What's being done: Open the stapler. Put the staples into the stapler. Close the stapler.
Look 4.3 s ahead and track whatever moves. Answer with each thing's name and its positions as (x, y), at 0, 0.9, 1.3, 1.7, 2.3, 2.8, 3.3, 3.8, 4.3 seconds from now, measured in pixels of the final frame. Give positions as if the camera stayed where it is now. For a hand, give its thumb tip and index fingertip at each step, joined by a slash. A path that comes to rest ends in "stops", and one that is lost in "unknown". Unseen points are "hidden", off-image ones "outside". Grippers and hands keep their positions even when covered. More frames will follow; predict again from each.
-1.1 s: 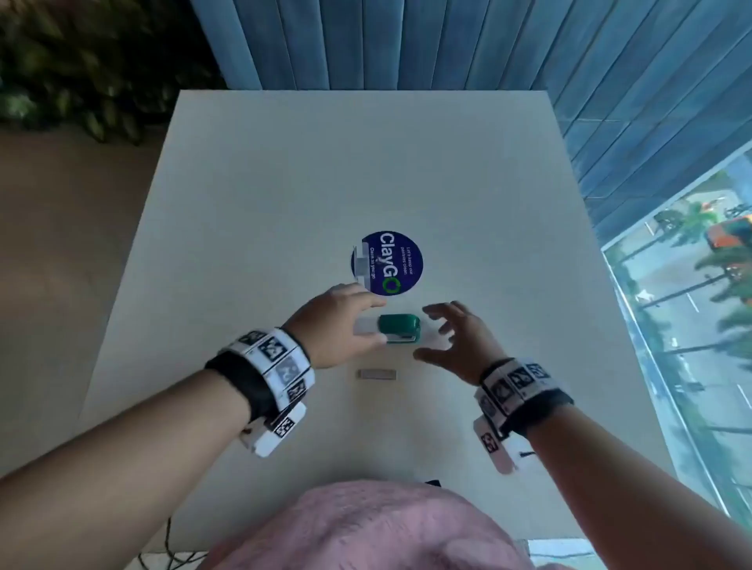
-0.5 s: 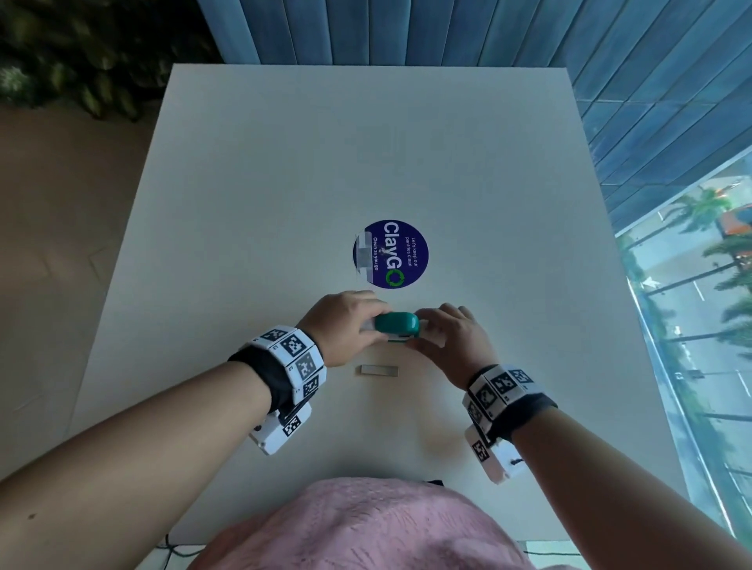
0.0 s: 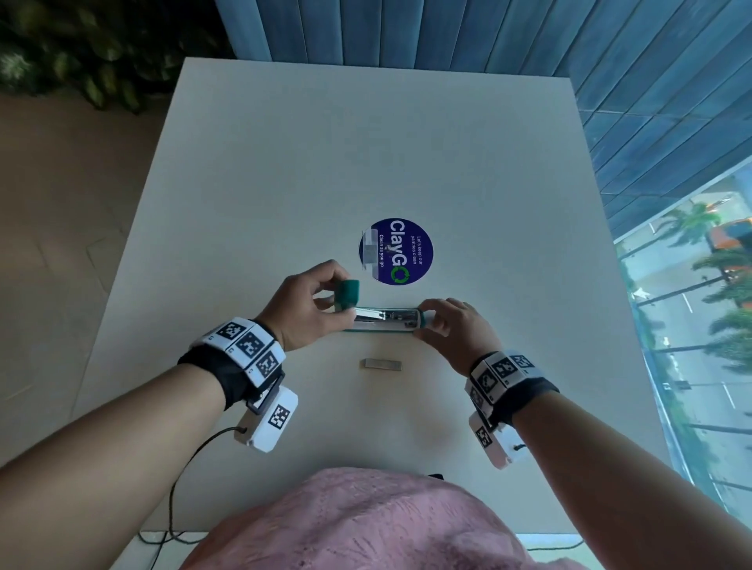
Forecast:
green stapler: (381, 315) (357, 317) (361, 319) (362, 318) (359, 317) (365, 317) (380, 308) (405, 303) (413, 308)
silver strip of staples: (381, 364) (381, 364) (381, 363) (401, 336) (401, 316) (405, 314) (405, 314) hidden hidden
left hand: (354, 315)/(346, 298) (295, 329)/(293, 308) (301, 330)/(299, 309) (306, 327)/(305, 305) (306, 327)/(305, 305) (292, 328)/(293, 304) (338, 300)/(348, 277) (409, 309)/(416, 282) (424, 317)/(423, 301)
right hand: (413, 331)/(417, 317) (402, 377)/(403, 348) (385, 383)/(373, 360) (403, 344)/(401, 339) (406, 324)/(401, 317) (429, 350)/(423, 334) (432, 347)/(423, 325) (428, 329)/(432, 305) (425, 326)/(430, 303)

